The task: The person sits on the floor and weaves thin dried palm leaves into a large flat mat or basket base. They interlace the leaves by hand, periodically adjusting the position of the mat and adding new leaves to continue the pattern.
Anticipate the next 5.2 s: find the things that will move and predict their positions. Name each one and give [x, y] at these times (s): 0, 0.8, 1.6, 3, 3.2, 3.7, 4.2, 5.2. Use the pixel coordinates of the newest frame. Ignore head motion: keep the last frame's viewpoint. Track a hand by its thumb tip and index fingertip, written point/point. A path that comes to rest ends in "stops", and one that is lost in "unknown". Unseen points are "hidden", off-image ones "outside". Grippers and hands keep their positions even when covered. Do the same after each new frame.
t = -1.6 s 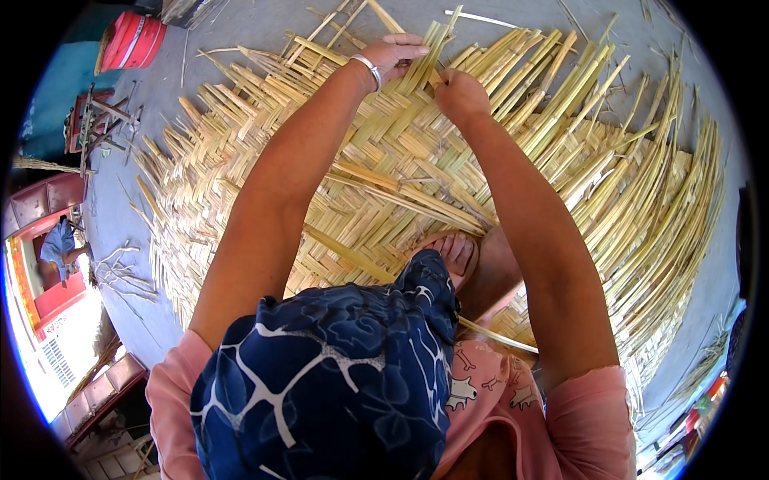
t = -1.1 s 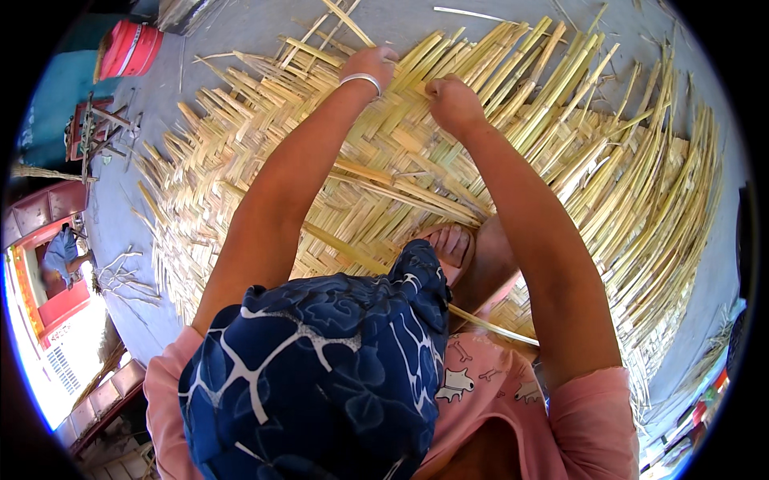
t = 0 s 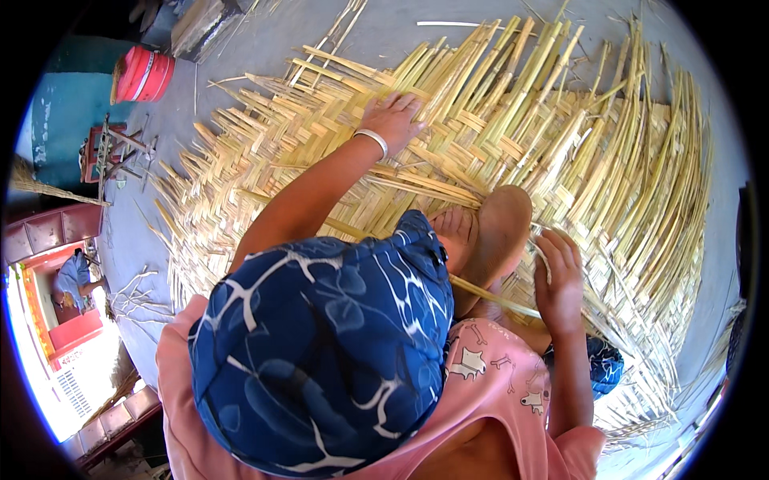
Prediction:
long dried palm leaf strip: hidden hidden [524, 444] hidden [726, 272] [671, 212] [618, 192] [579, 189]
left hand: [421, 124]/[416, 101] [578, 114]/[579, 98] [598, 295]/[601, 275] [699, 390]/[709, 338] [735, 302]/[720, 281] [670, 156]/[666, 161] [615, 175]/[616, 168] [575, 174]/[577, 174]
right hand: [543, 257]/[543, 239] [544, 425]/[554, 424] [528, 444]/[523, 441] unknown

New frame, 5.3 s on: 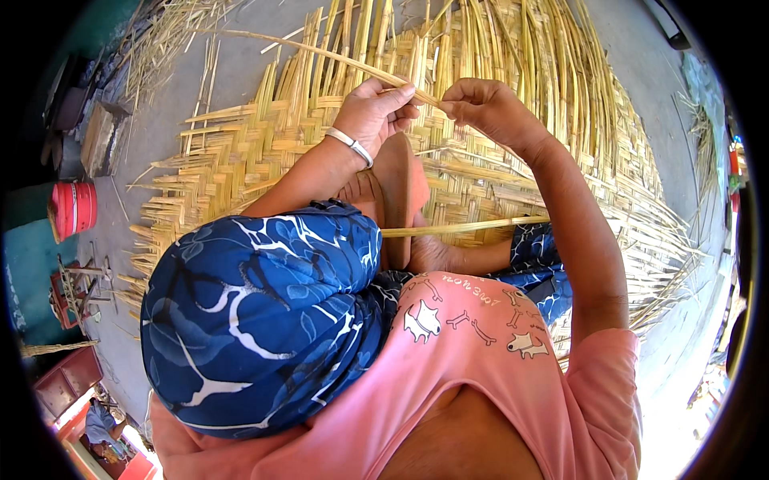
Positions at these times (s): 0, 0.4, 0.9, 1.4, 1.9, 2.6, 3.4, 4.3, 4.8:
long dried palm leaf strip: [421, 95] [413, 97] [411, 96] [408, 101] [408, 101] [381, 82] [409, 71] [509, 73] [488, 59]
left hand: [407, 86]/[409, 86] [396, 88]/[395, 89] [392, 93]/[395, 91] [394, 97]/[398, 91] [419, 104]/[417, 111] [389, 79]/[387, 80] [367, 59]/[362, 65] [389, 113]/[382, 107] [385, 82]/[376, 59]
right hand: [445, 107]/[445, 109] [436, 112]/[437, 109] [434, 106]/[436, 116] [429, 114]/[433, 112] [441, 110]/[440, 120] [453, 120]/[464, 126] [554, 120]/[555, 122] [507, 90]/[501, 92] [489, 74]/[484, 74]

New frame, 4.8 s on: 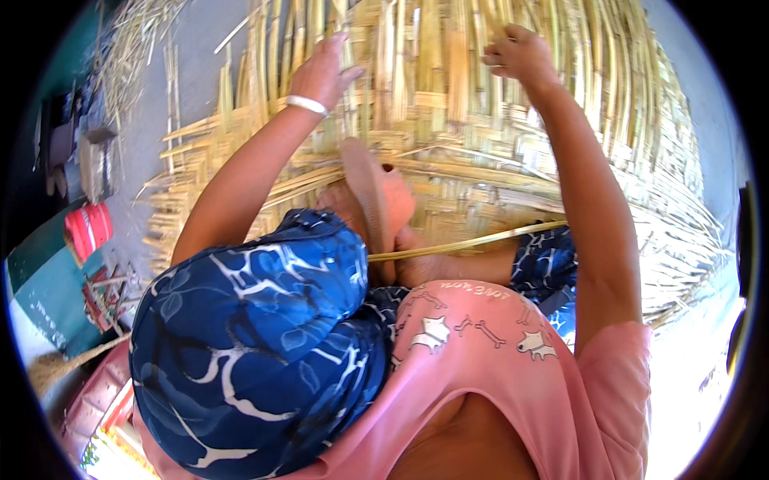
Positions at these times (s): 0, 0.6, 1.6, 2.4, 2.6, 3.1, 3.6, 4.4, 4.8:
long dried palm leaf strip: [493, 17] [484, 15] [494, 15] [504, 33] [468, 34] [360, 39] [331, 85] [308, 79] [327, 72]
left hand: [358, 62]/[342, 35] [394, 19]/[400, 44] [440, 13]/[458, 28] [474, 8]/[478, 19] [472, 9]/[466, 15] [327, 33]/[336, 32] [310, 80]/[318, 80] [306, 72]/[315, 73] [309, 70]/[317, 70]
right hand: [495, 38]/[489, 37] [503, 40]/[499, 38] [498, 36]/[488, 38] [497, 49]/[486, 50] [483, 58]/[475, 57] [495, 70]/[492, 68] [505, 86]/[505, 89] [571, 96]/[575, 100] [579, 105]/[589, 110]

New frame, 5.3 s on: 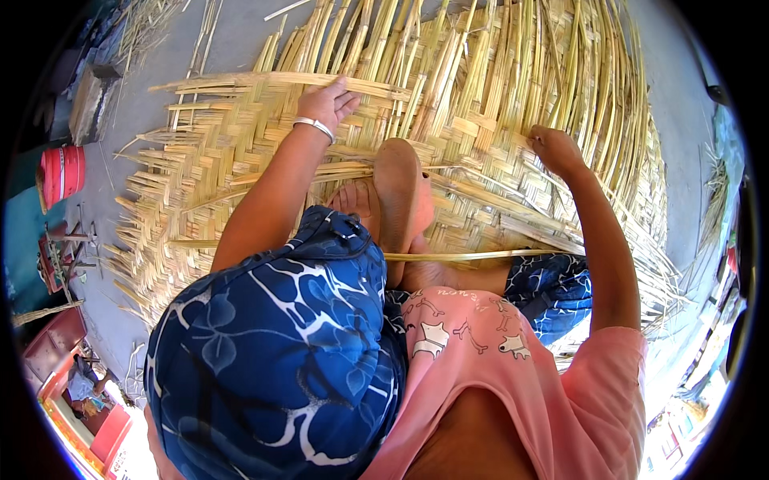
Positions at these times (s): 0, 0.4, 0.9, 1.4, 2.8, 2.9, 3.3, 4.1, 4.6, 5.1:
long dried palm leaf strip: [367, 89] [358, 83] [386, 52] [403, 51] [398, 55] [401, 55] [417, 57] [371, 66] [343, 81] [331, 62]
left hand: [344, 77]/[344, 80] [339, 77]/[345, 75] [372, 51]/[371, 46] [365, 51]/[357, 54] [389, 46]/[375, 43] [384, 40]/[379, 42] [363, 22]/[382, 29] [353, 50]/[358, 42] [314, 73]/[316, 65] [289, 54]/[295, 48]
right hand: [531, 139]/[534, 139] [413, 89]/[406, 75] [397, 73]/[401, 73] [405, 73]/[404, 70] [401, 74]/[402, 71] [402, 75]/[404, 73] [406, 78]/[409, 80] [398, 79]/[399, 76] [394, 85]/[391, 80] [340, 77]/[345, 76]

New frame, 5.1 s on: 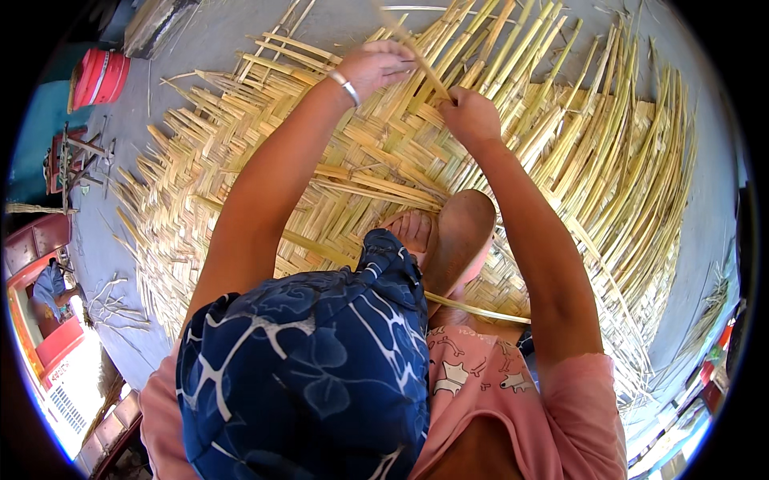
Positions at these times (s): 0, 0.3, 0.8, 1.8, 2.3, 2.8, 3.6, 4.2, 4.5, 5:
long dried palm leaf strip: [439, 84] [453, 87] [455, 89] [468, 94] [439, 92] [417, 94] [418, 90] [403, 88] [387, 77] [399, 59]
left hand: [401, 58]/[409, 53] [433, 57]/[432, 50] [423, 56]/[408, 45] [447, 42]/[451, 57] [431, 24]/[452, 56] [382, 70]/[384, 64] [390, 67]/[394, 62] [356, 62]/[358, 56] [341, 57]/[346, 51] [382, 50]/[382, 44]
right hand: [442, 103]/[445, 103] [449, 102]/[452, 101] [449, 104]/[450, 103] [458, 103]/[455, 105] [442, 106]/[446, 101] [449, 112]/[445, 99] [440, 79]/[440, 80] [456, 80]/[456, 80] [391, 80]/[398, 78] [399, 73]/[404, 74]

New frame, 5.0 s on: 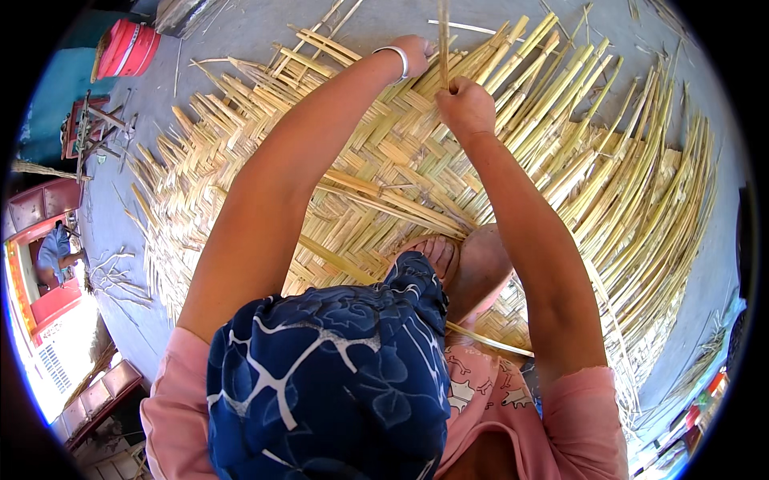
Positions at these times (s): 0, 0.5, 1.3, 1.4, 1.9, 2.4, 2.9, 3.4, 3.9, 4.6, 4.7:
long dried palm leaf strip: [445, 77] [447, 80] [463, 82] [457, 81] [431, 89] [422, 103] [466, 138] hidden hidden hidden hidden
wide flexible dried palm leaf strip: hidden hidden hidden hidden hidden hidden hidden [559, 319] [621, 303] [629, 83] [614, 67]
left hand: [429, 64]/[429, 58] [421, 63]/[417, 59] [443, 69]/[441, 69] [440, 68]/[440, 67] [408, 61]/[409, 59] [396, 72]/[397, 67] [428, 113]/[429, 86] [436, 130]/[434, 113] [597, 279]/[602, 261] [596, 239]/[588, 237] [599, 237]/[591, 234]
right hand: [446, 93]/[449, 94] [445, 95]/[448, 95] [454, 93]/[452, 93] [450, 94]/[450, 90] [450, 99]/[444, 89] [446, 120]/[441, 113] [508, 217]/[512, 195] [560, 320]/[567, 314] [629, 313]/[626, 302] [674, 286]/[686, 278] [668, 282]/[680, 278]

